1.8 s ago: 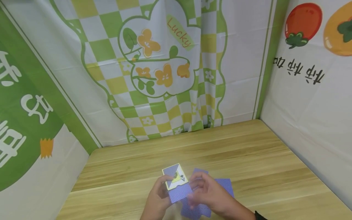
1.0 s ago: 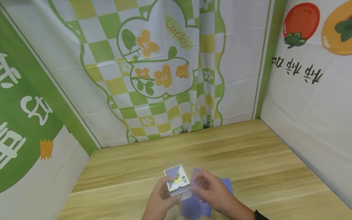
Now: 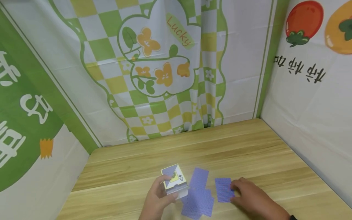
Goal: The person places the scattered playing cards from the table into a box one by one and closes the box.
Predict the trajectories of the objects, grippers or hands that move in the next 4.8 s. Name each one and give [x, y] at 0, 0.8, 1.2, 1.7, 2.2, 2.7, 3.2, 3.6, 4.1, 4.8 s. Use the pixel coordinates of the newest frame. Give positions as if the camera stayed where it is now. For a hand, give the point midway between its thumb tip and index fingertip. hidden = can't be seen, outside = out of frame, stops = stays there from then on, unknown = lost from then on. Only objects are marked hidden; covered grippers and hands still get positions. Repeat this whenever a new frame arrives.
blue-backed playing card: [224, 190] [224, 190] [224, 196] [225, 199] [226, 199] [227, 201] [228, 200] [230, 186] [219, 180] [201, 200]
right hand: [223, 192] [215, 189] [214, 193] [214, 195] [215, 194] [215, 194] [216, 193] [220, 179] [210, 176] [193, 193]

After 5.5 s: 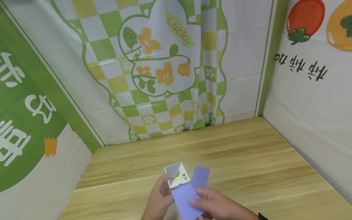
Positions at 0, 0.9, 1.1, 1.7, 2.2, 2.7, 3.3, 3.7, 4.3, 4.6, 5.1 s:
blue-backed playing card: [200, 177] [200, 177] [200, 177] [200, 177] [200, 177] [199, 174] [192, 180] [193, 181] [205, 183] [217, 188] [220, 199]
right hand: [184, 199] [188, 188] [188, 187] [191, 185] [200, 192] [191, 190] [189, 178] [192, 179] [204, 181] [213, 186] [216, 198]

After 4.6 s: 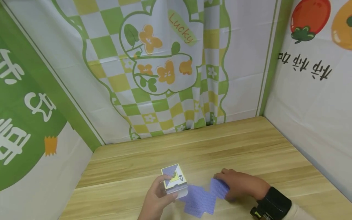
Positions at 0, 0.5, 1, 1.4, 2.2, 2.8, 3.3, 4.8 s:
playing card box: [174, 179] [175, 179] [176, 179] [177, 178] [178, 177] [178, 176] [181, 180] [176, 180]
blue-backed playing card: [219, 188] [224, 200] [210, 209] [200, 205] [191, 203] [185, 194] hidden hidden
left hand: [170, 184] [170, 185] [172, 185] [173, 185] [174, 186] [174, 186] [177, 188] [171, 186]
right hand: [214, 186] [217, 198] [204, 204] [197, 200] [187, 195] [185, 193] [189, 187] [193, 193]

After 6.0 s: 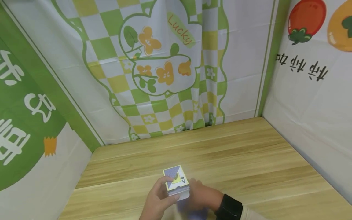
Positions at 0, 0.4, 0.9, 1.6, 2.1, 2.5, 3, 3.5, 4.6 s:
blue-backed playing card: hidden hidden [202, 204] [204, 200] [201, 201] [192, 202] [185, 201] [184, 200] hidden
right hand: [177, 199] [184, 206] [191, 194] [195, 193] [192, 192] [184, 195] [179, 192] [180, 190] [185, 185]

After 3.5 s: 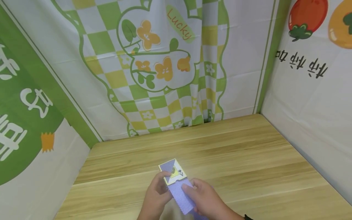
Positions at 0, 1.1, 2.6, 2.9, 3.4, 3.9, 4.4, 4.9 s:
blue-backed playing card: hidden [201, 207] [202, 203] [197, 208] [194, 214] [196, 213] [203, 208] [206, 205]
right hand: [178, 186] [183, 181] [197, 190] [191, 207] [187, 215] [187, 212] [195, 208] [202, 203]

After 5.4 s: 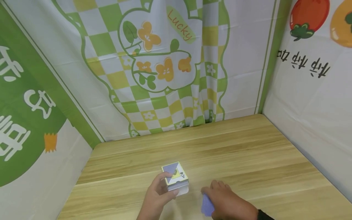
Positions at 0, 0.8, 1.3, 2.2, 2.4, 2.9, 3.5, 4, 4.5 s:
blue-backed playing card: [208, 205] [204, 184] [200, 181] [181, 202] [182, 200] [181, 193] hidden hidden hidden
right hand: [203, 202] [196, 178] [193, 175] [181, 203] [182, 200] [182, 193] [187, 185] [197, 182] [217, 190]

